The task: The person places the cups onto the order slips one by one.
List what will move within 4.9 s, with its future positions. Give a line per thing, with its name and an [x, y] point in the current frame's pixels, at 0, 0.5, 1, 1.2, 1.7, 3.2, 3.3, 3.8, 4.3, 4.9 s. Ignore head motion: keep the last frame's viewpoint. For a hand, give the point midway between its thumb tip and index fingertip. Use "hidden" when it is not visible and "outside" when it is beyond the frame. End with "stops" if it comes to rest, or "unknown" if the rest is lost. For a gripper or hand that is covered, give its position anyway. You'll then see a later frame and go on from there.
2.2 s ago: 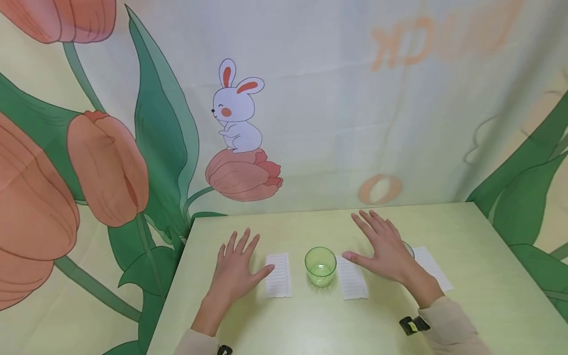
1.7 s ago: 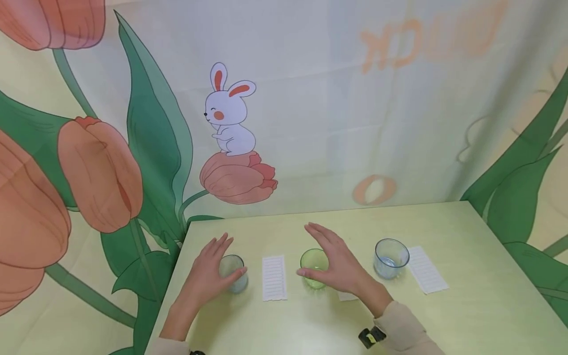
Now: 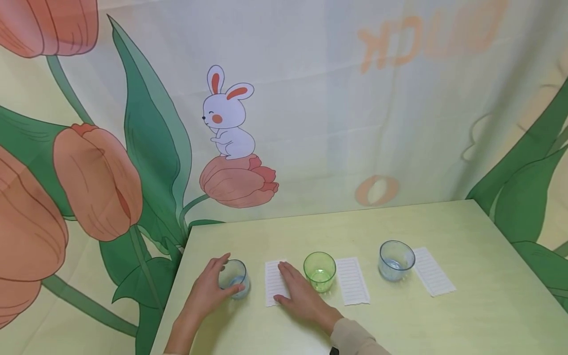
blue translucent cup: [234, 278] [234, 278] [233, 278] [234, 278] [234, 277] [260, 274] [261, 273] [266, 276] stops
white paper order slip: [275, 283] [273, 282] [272, 284] [271, 285] [271, 286] [273, 298] stops
left hand: [241, 262] [241, 262] [241, 262] [241, 263] [241, 262] [264, 260] [265, 260] stops

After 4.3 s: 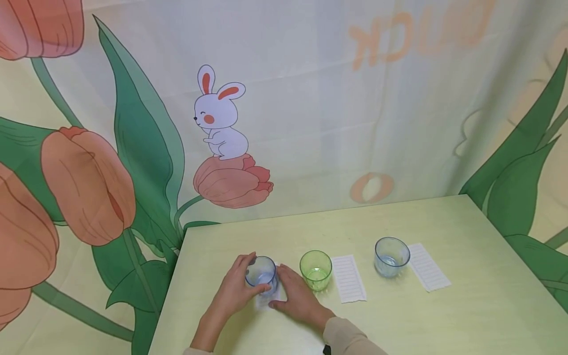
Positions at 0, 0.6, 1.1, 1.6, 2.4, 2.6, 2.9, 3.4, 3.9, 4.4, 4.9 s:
left hand: [265, 261] [265, 261] [265, 261] [265, 261] [265, 261] [265, 261] [265, 261] [267, 259] [267, 255] [278, 255] [288, 259]

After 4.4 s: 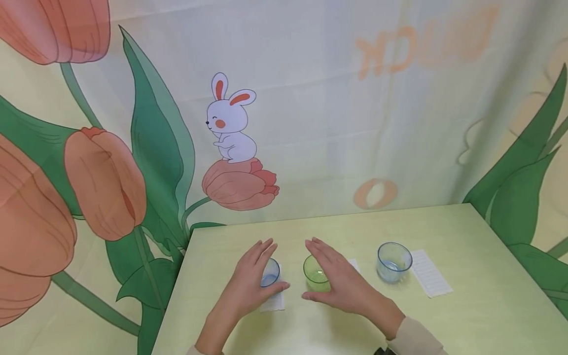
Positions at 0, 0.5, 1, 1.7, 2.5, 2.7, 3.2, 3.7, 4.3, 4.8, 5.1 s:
white paper order slip: [353, 264] [353, 264] [353, 264] [353, 264] [351, 281] [350, 281] stops
left hand: [282, 257] [292, 260] [302, 261] [314, 262] [319, 259] stops
right hand: [303, 262] [320, 254] [332, 256] [340, 266] [345, 273] stops

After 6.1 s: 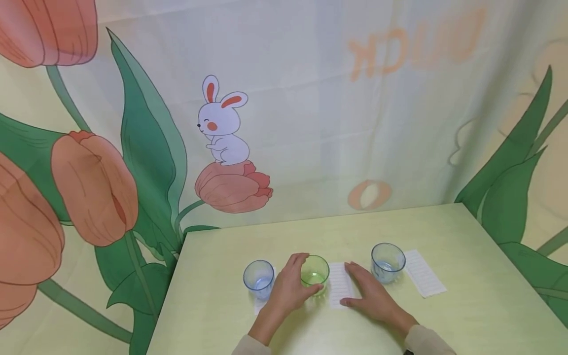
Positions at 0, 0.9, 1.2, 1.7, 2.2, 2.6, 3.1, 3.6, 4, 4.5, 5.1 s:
green translucent cup: [315, 274] [315, 274] [315, 274] [315, 274] [315, 273] [319, 274] [333, 271] [339, 273] stops
left hand: [313, 262] [313, 261] [313, 262] [313, 260] [313, 260] [317, 261] [329, 258] [335, 259] stops

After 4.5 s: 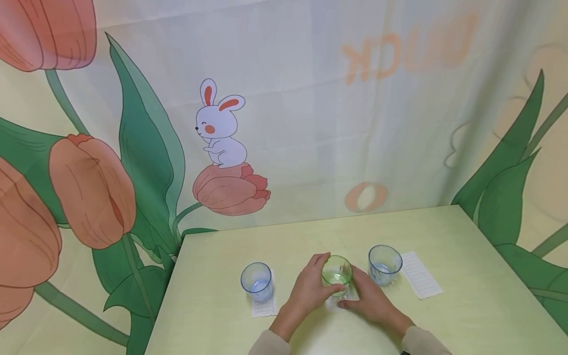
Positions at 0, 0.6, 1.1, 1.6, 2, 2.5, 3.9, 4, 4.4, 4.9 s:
left hand: [333, 261] [332, 261] [332, 261] [332, 261] [331, 260] [331, 260] [326, 259] [324, 258] [316, 254] [316, 252]

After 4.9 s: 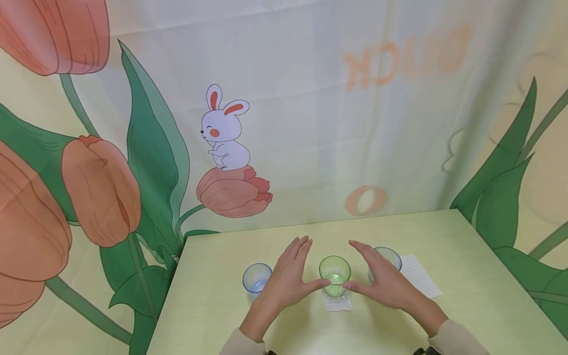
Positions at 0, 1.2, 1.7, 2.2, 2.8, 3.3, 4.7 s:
white paper order slip: [421, 275] [421, 275] [421, 275] [416, 277] [414, 276] [409, 277] [408, 278]
left hand: [317, 253] [352, 253] [370, 253] [374, 255] stops
right hand: [343, 255] [389, 245] [402, 254] [406, 267] [402, 268] [394, 266] [397, 265]

